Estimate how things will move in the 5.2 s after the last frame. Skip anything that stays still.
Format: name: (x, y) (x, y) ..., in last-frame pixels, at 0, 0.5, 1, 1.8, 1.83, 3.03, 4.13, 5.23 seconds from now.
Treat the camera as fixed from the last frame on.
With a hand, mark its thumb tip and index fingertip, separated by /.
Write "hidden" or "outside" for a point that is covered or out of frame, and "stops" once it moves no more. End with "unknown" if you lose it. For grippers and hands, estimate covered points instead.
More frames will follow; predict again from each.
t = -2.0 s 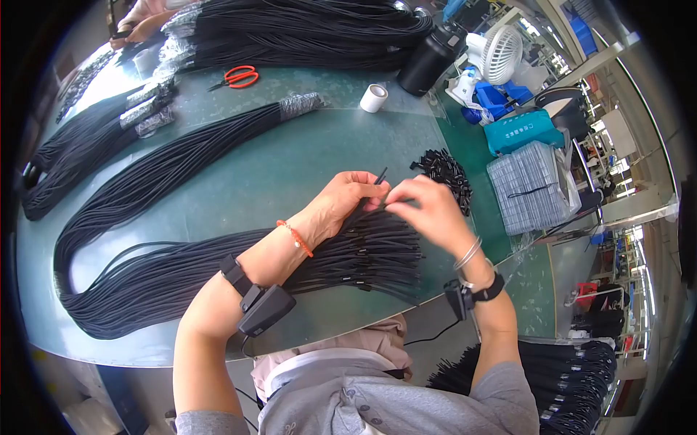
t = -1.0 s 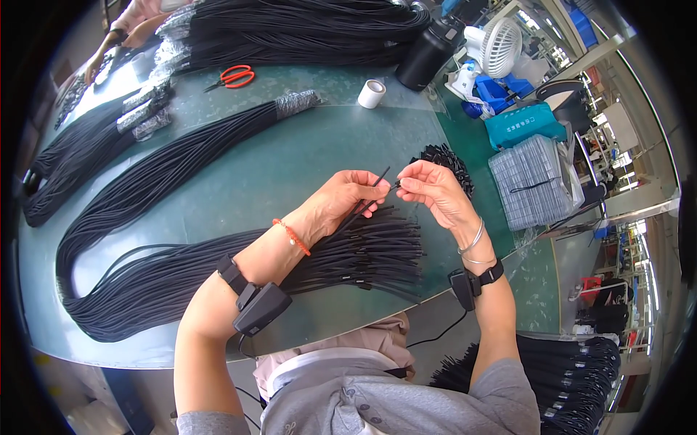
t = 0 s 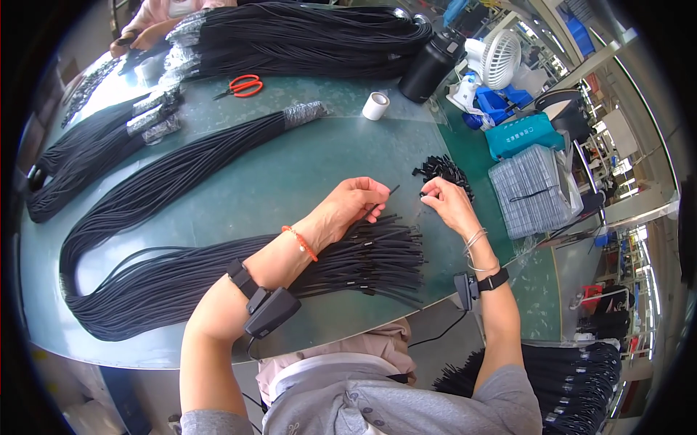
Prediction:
long black cable bundle: (185, 276) (159, 293) (164, 287) (179, 284) (179, 284) (172, 270) (125, 288) (140, 290)
small black cable sleeve: (423, 195) (405, 196) (405, 193) hidden hidden hidden hidden hidden
left hand: (385, 195)/(385, 195) (396, 200)/(397, 200) (399, 198)/(400, 198) (122, 278)/(115, 249) (121, 290)/(109, 261) (331, 242)/(323, 218) (207, 137)/(217, 135) (159, 114)/(201, 151)
right hand: (425, 199)/(426, 195) (410, 191)/(406, 188) (412, 194)/(412, 190) (427, 270)/(429, 239) (423, 274)/(426, 240) (392, 270)/(402, 231) unknown

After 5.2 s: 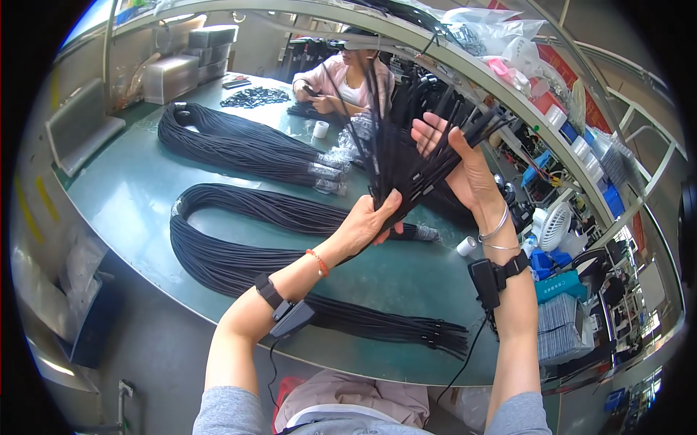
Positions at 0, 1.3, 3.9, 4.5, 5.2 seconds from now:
long black cable bundle: (321, 266) (267, 172) (252, 192) (306, 245) (297, 261)
left hand: (399, 190)/(397, 222) (216, 195)/(222, 172) (223, 207)/(222, 205) (232, 242)/(233, 232) (362, 310)/(376, 272)
right hand: (458, 131)/(427, 117) outside unknown

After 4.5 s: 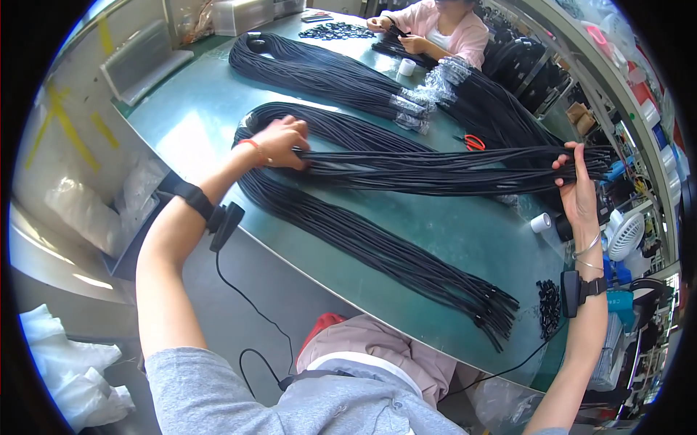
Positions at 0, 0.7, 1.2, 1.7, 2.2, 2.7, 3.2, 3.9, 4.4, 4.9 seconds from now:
long black cable bundle: (376, 174) (365, 194) (370, 229) (363, 197) (357, 188) (382, 190) (418, 188) (346, 116) (340, 107) (338, 94)
left hand: (299, 163)/(301, 154) (421, 258)/(446, 221) (458, 291)/(471, 276) (527, 221)/(518, 230) (501, 159)/(502, 191) (497, 156)/(503, 204) (539, 91)/(544, 89) outside (272, 151)/(271, 140) (282, 148)/(287, 132)
right hand: (581, 148)/(567, 146) (547, 226)/(531, 220) (574, 287)/(560, 276) (571, 191)/(548, 153) (573, 111)/(532, 94) (570, 107)/(532, 91) (554, 38)/(550, 48) unknown

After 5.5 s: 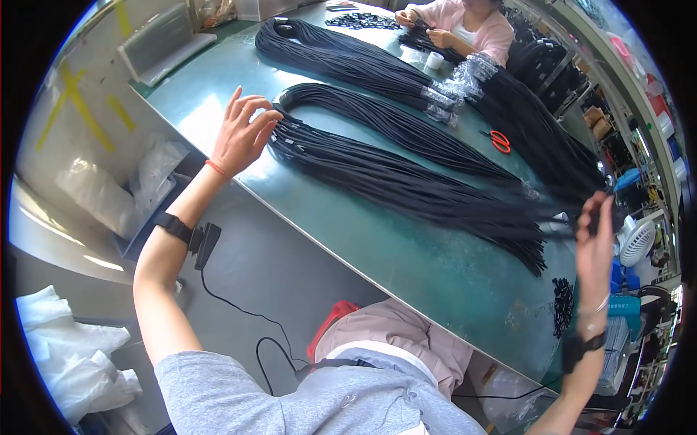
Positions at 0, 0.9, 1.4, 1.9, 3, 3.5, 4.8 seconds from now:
long black cable bundle: (376, 174) (424, 216) (400, 207) (400, 207) (349, 167) (340, 173) (339, 158)
small white roll of wrapping film: (561, 224) (560, 226) (562, 184) (394, 159) (356, 125) (353, 133) (339, 189)
left hand: (272, 130)/(285, 115) (386, 199)/(399, 171) (393, 211)/(407, 185) (436, 247)/(484, 241) (335, 173)/(347, 154) (340, 164)/(344, 147) (328, 189)/(347, 166)
right hand: (606, 200)/(594, 192) (563, 223)/(568, 213) (563, 191)/(568, 182) (406, 156)/(400, 151) (361, 184)/(365, 170) (360, 177)/(361, 170) (359, 187)/(346, 172)

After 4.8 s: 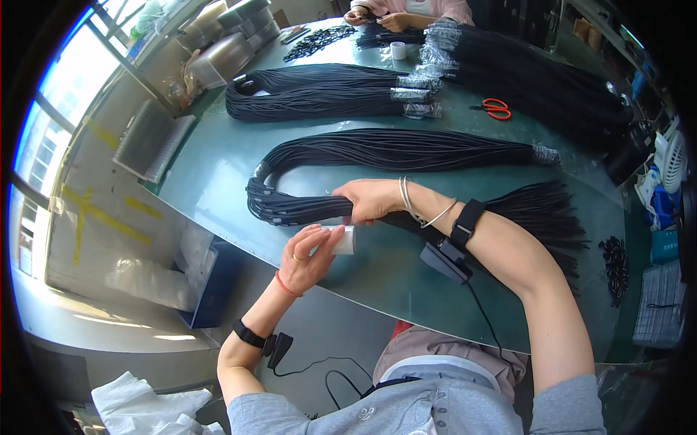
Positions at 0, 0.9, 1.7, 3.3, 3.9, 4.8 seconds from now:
long black cable bundle: (332, 207) (364, 214) (346, 221) (393, 224) (384, 224) (373, 184)
small white roll of wrapping film: (338, 240) (308, 190) (311, 176) (505, 152) (594, 183) (594, 183)
left hand: (331, 240)/(334, 219) (324, 214)/(326, 187) (314, 198)/(309, 170) (378, 220)/(367, 192) (307, 183)/(309, 162) (259, 127)/(246, 111)
right hand: (360, 227)/(345, 216) (361, 228)/(356, 217) (354, 231)/(348, 221) (489, 157)/(497, 141) (525, 163)/(514, 141) (516, 344)/(531, 308)

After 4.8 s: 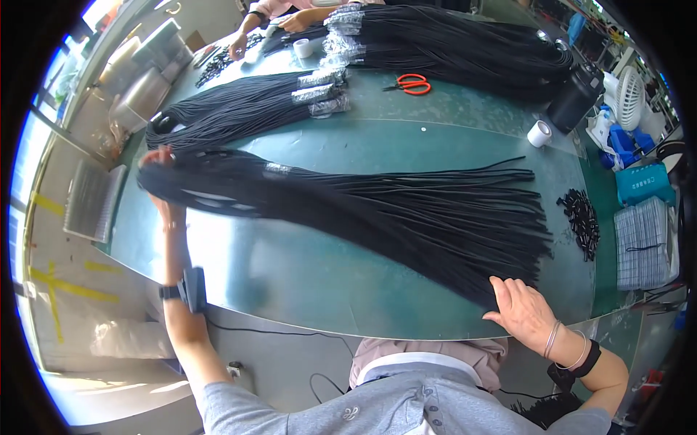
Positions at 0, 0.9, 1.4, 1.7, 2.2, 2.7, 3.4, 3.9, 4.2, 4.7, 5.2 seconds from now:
long black cable bundle: (289, 196) (316, 231) (364, 164) (374, 156) (362, 220) (302, 261) (258, 233) (270, 215) (283, 221) (333, 234) (360, 233)
crumpled clear plastic wrap: hidden (505, 232) (632, 341) (592, 333) hidden hidden hidden hidden hidden hidden hidden
left hand: (172, 165)/(157, 151) (453, 270)/(474, 199) (435, 152)/(434, 134) (435, 144)/(435, 123) (478, 234)/(481, 216) (289, 226)/(277, 202) (213, 185)/(218, 210) (227, 177)/(226, 198) (221, 182)/(220, 210) (253, 227)/(254, 208) (528, 262)/(549, 236)
right hand: (489, 322)/(497, 284) (510, 261)/(523, 230) (634, 334)/(642, 330) (607, 324)/(613, 326) (574, 265)/(590, 231) (514, 343)/(501, 331) (565, 280)/(556, 248) (260, 266)/(247, 234) (389, 274)/(387, 240) (541, 297)/(560, 264) (524, 301)/(564, 253)

